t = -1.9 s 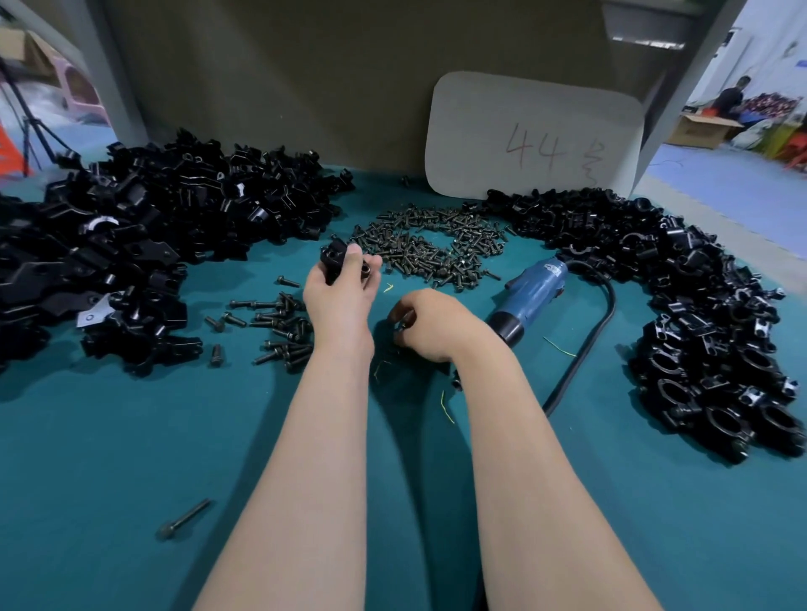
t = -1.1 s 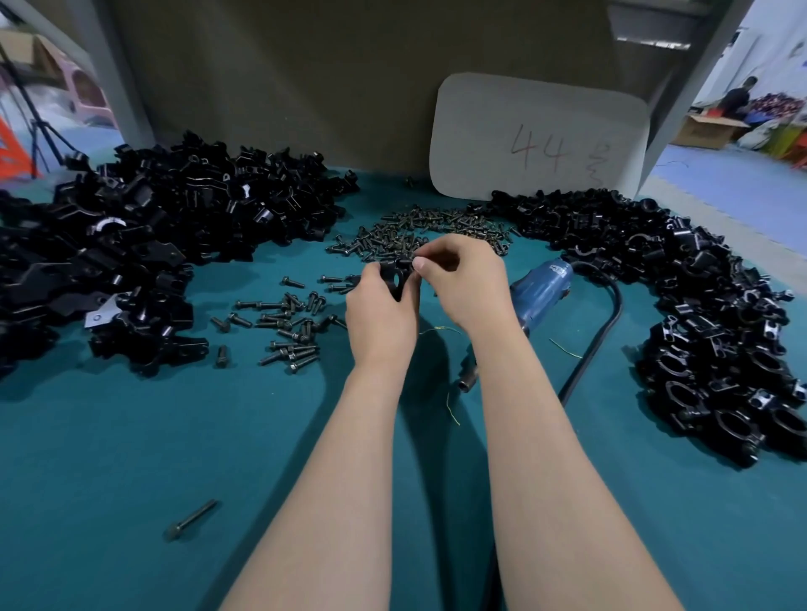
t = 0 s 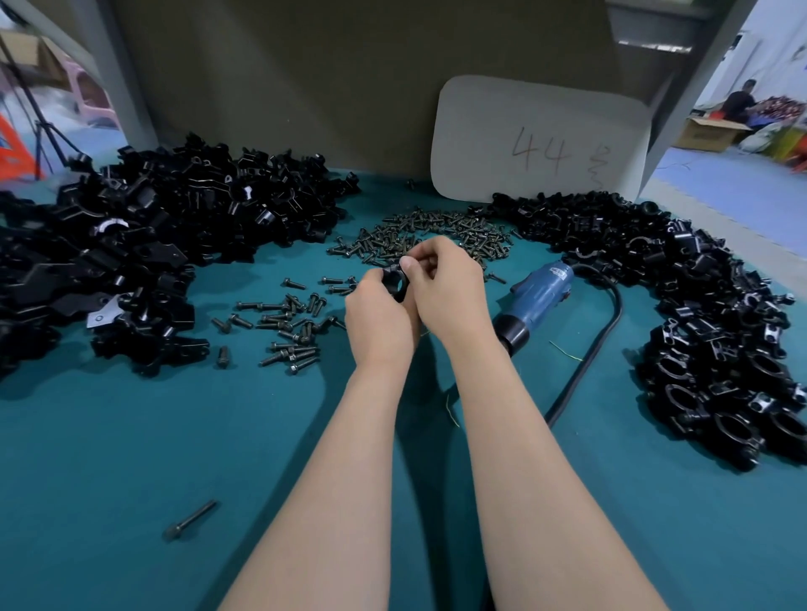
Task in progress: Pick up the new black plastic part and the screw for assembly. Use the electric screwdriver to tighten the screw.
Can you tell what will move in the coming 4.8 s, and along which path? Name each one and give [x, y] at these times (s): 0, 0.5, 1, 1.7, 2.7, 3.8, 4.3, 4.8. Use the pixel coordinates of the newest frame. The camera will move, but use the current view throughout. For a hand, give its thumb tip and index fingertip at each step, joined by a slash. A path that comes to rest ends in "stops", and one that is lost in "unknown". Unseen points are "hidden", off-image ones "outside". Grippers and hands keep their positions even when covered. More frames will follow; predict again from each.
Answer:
blue electric screwdriver: [526, 311] [526, 311] [526, 311] [526, 311] [526, 311] [547, 294] [550, 288] [546, 281]
black plastic ring clamp: [395, 281] [386, 277] [364, 260] [379, 267] [368, 275] [363, 279] [388, 284] [384, 284]
dark metal screw: [401, 266] [399, 265] [360, 243] hidden hidden hidden hidden hidden
left hand: [404, 275]/[382, 269] [402, 267]/[391, 266] [378, 250]/[378, 252] [401, 259]/[400, 267] [393, 266]/[392, 275] [372, 272]/[354, 273] [395, 285]/[380, 292] [391, 286]/[373, 291]
right hand: [407, 254]/[408, 255] [404, 243]/[415, 265] [389, 352]/[406, 354] [411, 271]/[411, 274] [402, 281]/[406, 290] [547, 262]/[550, 271] [615, 256]/[578, 265] [597, 259]/[562, 263]

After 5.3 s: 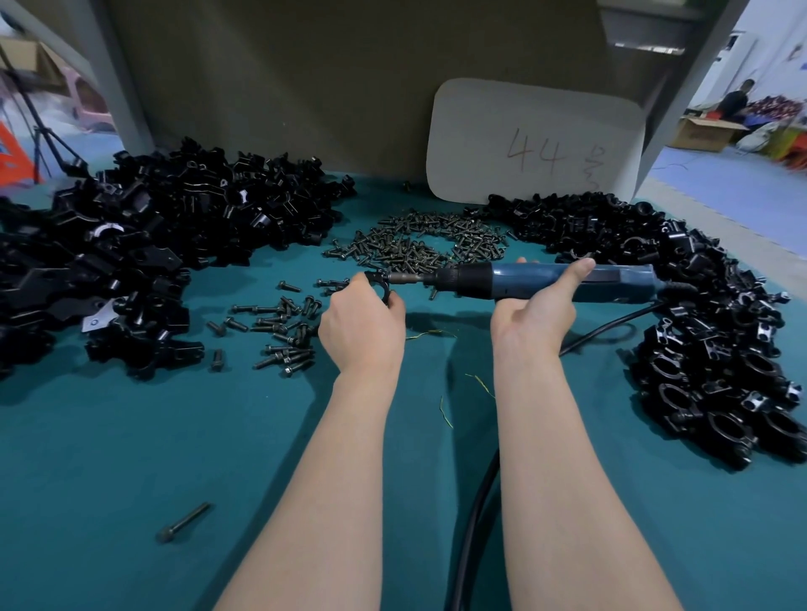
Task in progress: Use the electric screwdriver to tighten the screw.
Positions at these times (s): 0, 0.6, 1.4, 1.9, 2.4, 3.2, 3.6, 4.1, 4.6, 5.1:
blue electric screwdriver: [532, 281] [527, 279] [543, 258] [554, 265] [568, 273] [543, 269] [542, 271] [535, 273] [525, 272] [522, 269]
black plastic ring clamp: [377, 286] [375, 285] [383, 321] [387, 330] [386, 343] [363, 267] [367, 277] [359, 276] [354, 281] [354, 283]
left hand: [384, 286]/[368, 292] [381, 284]/[365, 288] [371, 270]/[354, 304] [379, 288]/[372, 323] [391, 313]/[375, 336] [351, 257]/[368, 263] [380, 270]/[374, 270] [377, 265]/[378, 271] [362, 265]/[349, 271] [363, 268]/[353, 275]
right hand: [584, 257]/[548, 265] [579, 256]/[540, 263] [607, 232]/[553, 223] [630, 239]/[564, 225] [648, 255]/[579, 225] [603, 248]/[561, 237] [606, 247]/[560, 240] [594, 243]/[556, 239] [570, 241]/[545, 246] [563, 241]/[538, 245]

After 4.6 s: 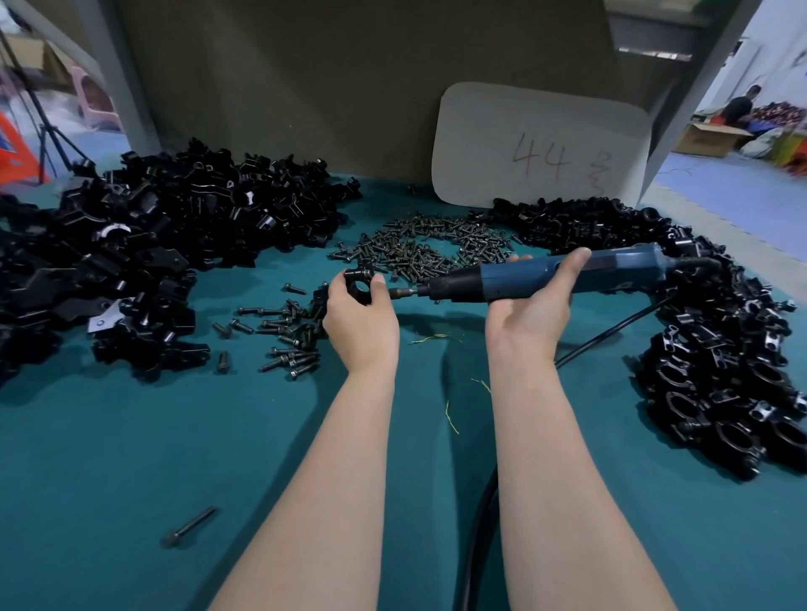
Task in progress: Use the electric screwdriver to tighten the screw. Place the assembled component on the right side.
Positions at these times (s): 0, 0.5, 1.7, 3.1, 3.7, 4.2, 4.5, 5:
blue electric screwdriver: [531, 277] [529, 275] [535, 262] [547, 302] [538, 321] stops
black plastic ring clamp: [359, 285] [359, 287] [364, 286] [391, 280] [510, 280] [646, 373] hidden hidden
left hand: [368, 269]/[355, 274] [369, 271]/[358, 278] [379, 277]/[374, 287] [409, 278]/[393, 260] [522, 287]/[518, 254] [626, 370]/[648, 375] [620, 378]/[619, 355] [300, 209]/[306, 188]
right hand: [578, 247]/[552, 251] [570, 248]/[545, 251] [570, 235]/[546, 238] [540, 282]/[603, 249] [561, 272]/[552, 276] [702, 336]/[688, 314] [678, 311]/[661, 293] [333, 256]/[322, 249]

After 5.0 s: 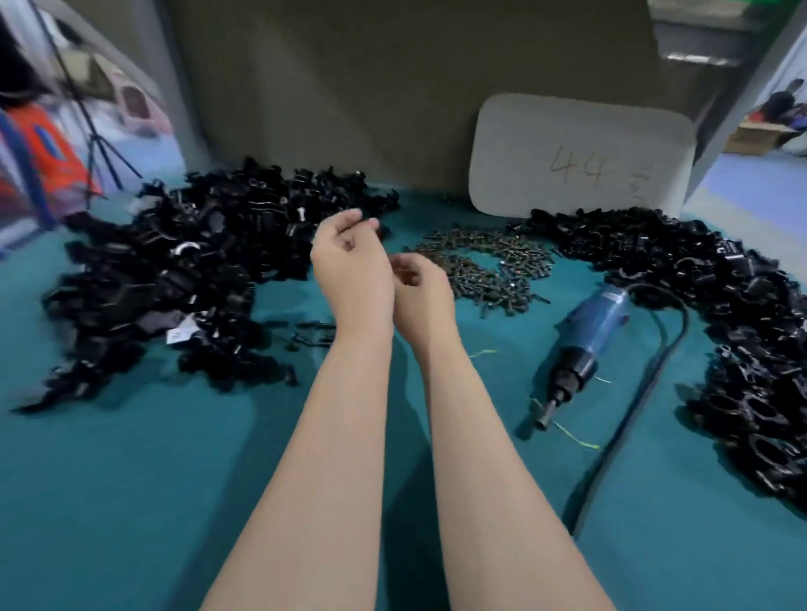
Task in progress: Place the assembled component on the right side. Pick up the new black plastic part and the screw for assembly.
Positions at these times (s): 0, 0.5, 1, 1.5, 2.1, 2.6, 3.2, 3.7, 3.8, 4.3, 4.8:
black plastic clamp half: hidden hidden [427, 252] [640, 293] [647, 297] [541, 271] [445, 309] [443, 301] [448, 298] [453, 307] [461, 292]
black plastic clamp half: hidden hidden hidden hidden hidden [577, 288] [484, 293] [470, 300] [469, 296] [489, 291] [476, 287]
black plastic clamp piece: hidden hidden [497, 258] outside outside outside hidden hidden hidden hidden hidden
left hand: [356, 231]/[364, 212] [223, 217]/[225, 199] [448, 214]/[433, 236] [628, 278]/[630, 276] [659, 293]/[640, 291] [537, 259]/[530, 272] [433, 283]/[445, 288] [425, 285]/[446, 282] [432, 284]/[449, 283] [432, 278]/[439, 297] [460, 289]/[463, 284]
right hand: [384, 274]/[373, 267] [255, 340]/[248, 345] [464, 237]/[471, 244] [717, 318]/[708, 304] [702, 340]/[704, 332] [583, 287]/[586, 271] [494, 281]/[499, 284] [477, 292]/[465, 286] [475, 290]/[466, 283] [492, 286]/[487, 271] [472, 292]/[469, 269]

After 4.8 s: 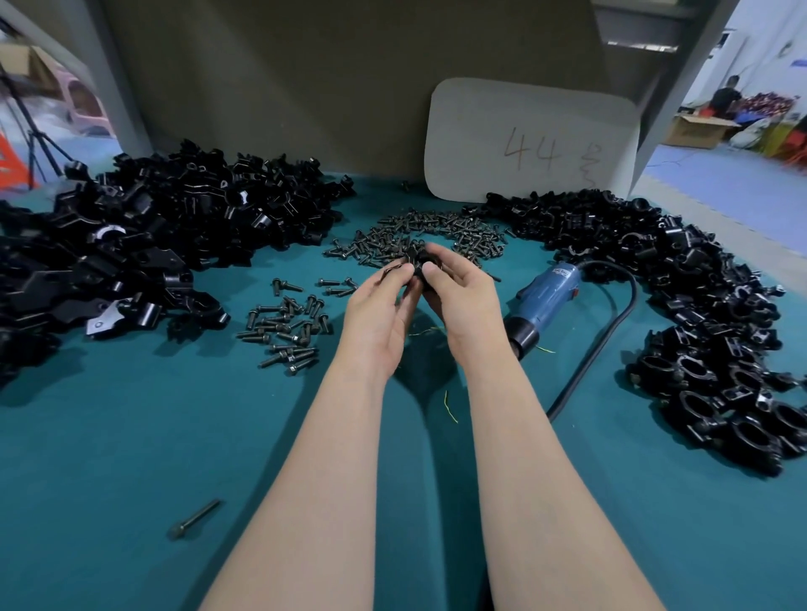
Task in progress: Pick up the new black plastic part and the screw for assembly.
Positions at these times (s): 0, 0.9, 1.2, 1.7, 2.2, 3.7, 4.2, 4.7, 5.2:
black plastic clamp half: [409, 268] [397, 268] [401, 270] [403, 278] [398, 280] [391, 285] stops
black plastic clamp half: [425, 263] [417, 249] [418, 256] [414, 263] [408, 266] [398, 277] stops
left hand: [408, 265]/[410, 259] [398, 272]/[411, 251] [419, 281]/[412, 251] [426, 277]/[415, 253] [418, 275]/[407, 259] [410, 266]/[403, 279] [410, 283]/[396, 293] [406, 277]/[389, 278] [392, 280]/[388, 284]
right hand: [421, 269]/[418, 245] [412, 258]/[421, 235] [429, 261]/[434, 241] [428, 270]/[420, 247] [422, 268]/[417, 248] [417, 263]/[418, 259] [419, 267]/[415, 263] [411, 265]/[402, 261] [405, 248]/[414, 265]

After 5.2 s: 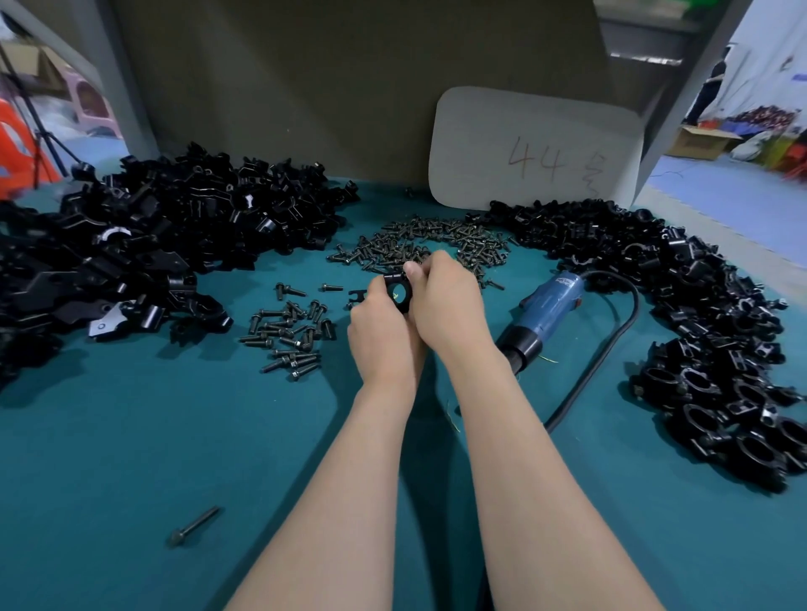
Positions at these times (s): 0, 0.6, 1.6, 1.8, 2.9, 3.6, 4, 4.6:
blue electric screwdriver: [536, 321] [536, 321] [536, 321] [536, 321] [536, 321] [536, 321] [536, 321] [539, 295]
black plastic clamp half: [396, 292] [381, 285] [379, 282] [378, 279] [378, 280] [378, 280] [387, 282] [388, 294]
black plastic clamp half: [402, 285] [390, 286] [386, 285] [383, 274] [385, 271] [384, 272] [394, 274] [395, 289]
dark metal screw: [405, 273] [373, 266] hidden hidden hidden hidden hidden hidden
dark metal screw: hidden hidden hidden [427, 293] [410, 289] [409, 284] hidden hidden
left hand: [396, 286]/[392, 291] [394, 272]/[388, 276] [375, 263]/[387, 271] [379, 262]/[391, 272] [401, 266]/[399, 265] [401, 265]/[392, 260] [410, 267]/[411, 274] [406, 285]/[392, 279]
right hand: [410, 256]/[418, 273] [431, 302]/[428, 285] [433, 290]/[436, 285] [438, 270]/[421, 263] [411, 282]/[417, 287] [408, 273]/[419, 306] [453, 254]/[454, 283] [532, 282]/[544, 281]

